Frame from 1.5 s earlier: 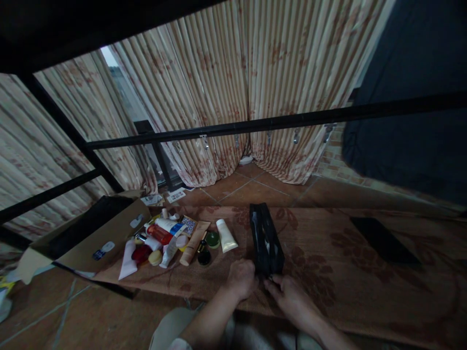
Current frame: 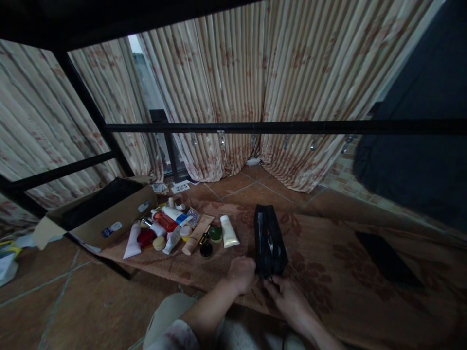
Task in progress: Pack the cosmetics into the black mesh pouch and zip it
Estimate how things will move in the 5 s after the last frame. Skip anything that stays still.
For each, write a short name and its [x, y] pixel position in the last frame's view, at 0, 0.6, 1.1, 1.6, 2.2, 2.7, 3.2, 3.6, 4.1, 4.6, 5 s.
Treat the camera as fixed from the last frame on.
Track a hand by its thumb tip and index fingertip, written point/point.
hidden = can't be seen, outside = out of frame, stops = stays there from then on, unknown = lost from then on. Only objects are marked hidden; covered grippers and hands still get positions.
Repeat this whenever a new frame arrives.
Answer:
left hand: [256, 276]/[251, 272] [256, 276]/[251, 271] [256, 276]/[251, 272] [257, 277]/[252, 271] [256, 276]/[251, 272] [251, 273]/[251, 270] [251, 273]/[249, 268] [265, 278]/[252, 273] [263, 270]/[251, 270] stops
right hand: [264, 280]/[261, 290] [264, 280]/[261, 289] [265, 279]/[261, 289] [265, 278]/[260, 287] [265, 279]/[265, 294] [270, 274]/[266, 286] [267, 273]/[265, 295] [279, 286]/[282, 297] [271, 275]/[279, 282] stops

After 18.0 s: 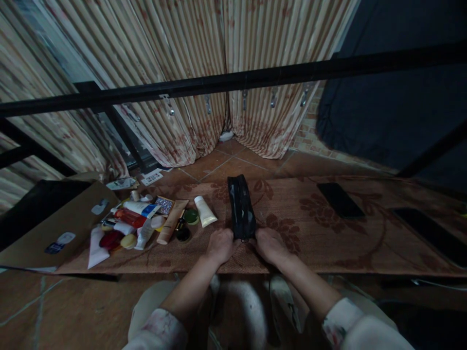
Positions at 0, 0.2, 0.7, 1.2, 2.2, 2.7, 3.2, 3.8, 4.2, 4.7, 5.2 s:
right hand: [252, 241]/[255, 241] [252, 240]/[256, 242] [252, 241]/[256, 242] [252, 242]/[256, 243] [251, 242]/[256, 243] [247, 250]/[250, 250] [242, 241]/[243, 242] [239, 239]/[245, 253] [240, 229]/[239, 241] [240, 232]/[241, 246] [259, 240]/[262, 245]

